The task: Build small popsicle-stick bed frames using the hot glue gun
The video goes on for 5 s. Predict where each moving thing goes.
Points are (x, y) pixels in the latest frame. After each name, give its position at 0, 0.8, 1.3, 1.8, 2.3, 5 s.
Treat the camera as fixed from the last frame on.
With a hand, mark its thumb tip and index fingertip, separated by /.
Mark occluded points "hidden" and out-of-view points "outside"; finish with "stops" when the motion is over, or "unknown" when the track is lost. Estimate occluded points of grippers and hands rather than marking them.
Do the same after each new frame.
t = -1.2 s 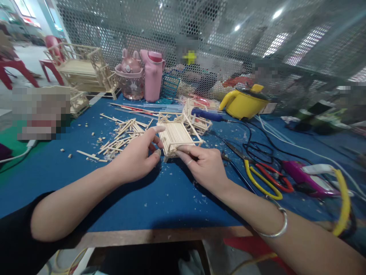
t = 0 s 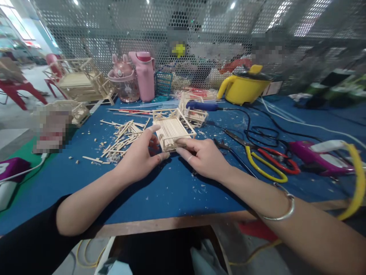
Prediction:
blue hot glue gun: (202, 106) (202, 106) (202, 106) (202, 106) (202, 106) (210, 154)
left hand: (168, 154)/(160, 128) (166, 154)/(162, 130) (166, 154)/(163, 131) (166, 154)/(163, 131) (150, 157)/(162, 132) (155, 151)/(165, 138)
right hand: (178, 149)/(172, 144) (175, 146)/(169, 148) (173, 146)/(170, 146) (174, 150)/(171, 144) (254, 103)/(227, 115) (210, 167)/(202, 171)

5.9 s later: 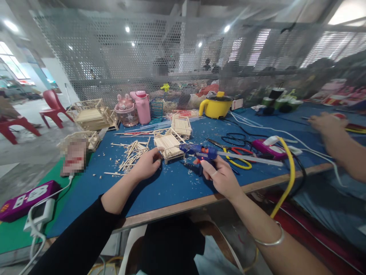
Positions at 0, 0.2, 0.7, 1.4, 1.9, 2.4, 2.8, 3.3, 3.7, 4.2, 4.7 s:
blue hot glue gun: (201, 153) (212, 132) (183, 124) stops
left hand: (160, 160)/(165, 150) (165, 164)/(167, 152) (167, 161)/(167, 153) (168, 162)/(165, 155) (168, 160)/(166, 158) (168, 161)/(166, 156) (138, 144)/(138, 135) (107, 129)/(111, 138) (112, 133)/(110, 130) (119, 133)/(119, 138) (136, 141)/(135, 136)
right hand: (204, 158)/(198, 159) (209, 139)/(207, 136) (184, 125)/(181, 121) (182, 155)/(171, 151) (180, 156)/(168, 152) (182, 155)/(171, 153) (203, 125)/(198, 126) (162, 133)/(159, 131) (124, 173)/(126, 171) (128, 158)/(131, 162) (135, 142)/(142, 141)

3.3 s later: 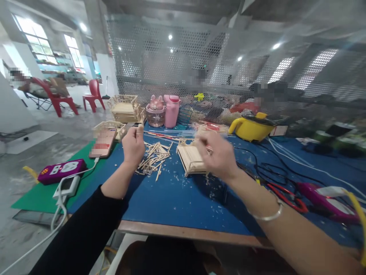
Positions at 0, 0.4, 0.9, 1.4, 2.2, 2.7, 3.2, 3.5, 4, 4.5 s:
short wooden stick pieces: hidden hidden hidden (161, 147) (154, 147) (161, 146) (166, 145) (168, 142) (195, 166) (175, 153)
left hand: (140, 127)/(140, 137) (142, 131)/(141, 128) (148, 133)/(146, 137) (165, 146)/(163, 141) (160, 139)/(157, 136) (163, 140)/(161, 134) (166, 138)/(168, 138) (149, 132)/(144, 129) (191, 162)/(187, 143) (177, 154)/(178, 148)
right hand: (194, 146)/(190, 142) (144, 175)/(145, 172) (151, 160)/(153, 165) (163, 147)/(169, 147) (154, 156)/(157, 148) (163, 152)/(162, 145) (167, 145)/(165, 146) (167, 140)/(167, 144) (200, 170)/(199, 171) (218, 141)/(214, 136)

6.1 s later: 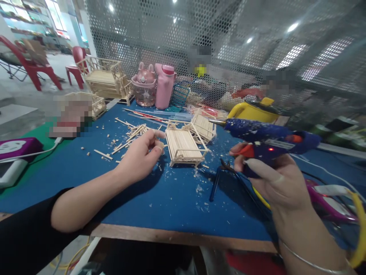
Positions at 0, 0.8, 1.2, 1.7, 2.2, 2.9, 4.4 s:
blue hot glue gun: (269, 139) (223, 160) (221, 160) (221, 159) (217, 143) (212, 127) (212, 127)
left hand: (160, 147)/(165, 138) (160, 147)/(165, 139) (161, 148)/(165, 139) (161, 148)/(166, 140) (162, 147)/(165, 137) (172, 150)/(174, 142) (176, 162)/(172, 139)
right hand: (243, 160)/(237, 156) (220, 169)/(213, 155) stops

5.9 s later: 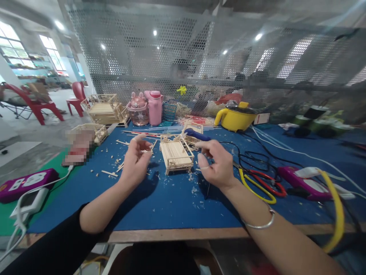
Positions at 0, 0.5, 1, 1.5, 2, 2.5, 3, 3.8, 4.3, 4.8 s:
left hand: (151, 152)/(148, 136) (161, 158)/(161, 143) (170, 167)/(165, 143) (169, 167)/(165, 143) (168, 167)/(165, 143) (169, 166)/(165, 143) (170, 169)/(166, 144) (169, 169)/(166, 144) (172, 166)/(166, 145) (171, 167)/(167, 145)
right hand: (200, 156)/(191, 147) (194, 160)/(190, 151) (183, 166)/(177, 164) (181, 166)/(178, 166) (178, 167)/(171, 163) (178, 167)/(172, 163) (183, 167)/(180, 168) (179, 166)/(174, 165) (176, 166)/(170, 166) (177, 167)/(169, 165)

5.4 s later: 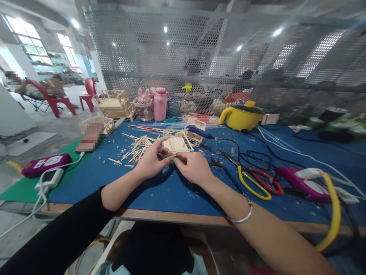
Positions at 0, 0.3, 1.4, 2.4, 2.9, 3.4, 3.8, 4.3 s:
left hand: (173, 158)/(169, 138) (173, 157)/(169, 139) (174, 160)/(171, 140) (152, 133)/(152, 138) (165, 155)/(167, 142) (167, 162)/(171, 148) (176, 172)/(170, 173) (175, 170)/(170, 171)
right hand: (176, 159)/(174, 162) (177, 155)/(176, 164) (176, 156)/(175, 161) (180, 160)/(179, 160) (181, 156)/(179, 159) (178, 157)/(180, 160) stops

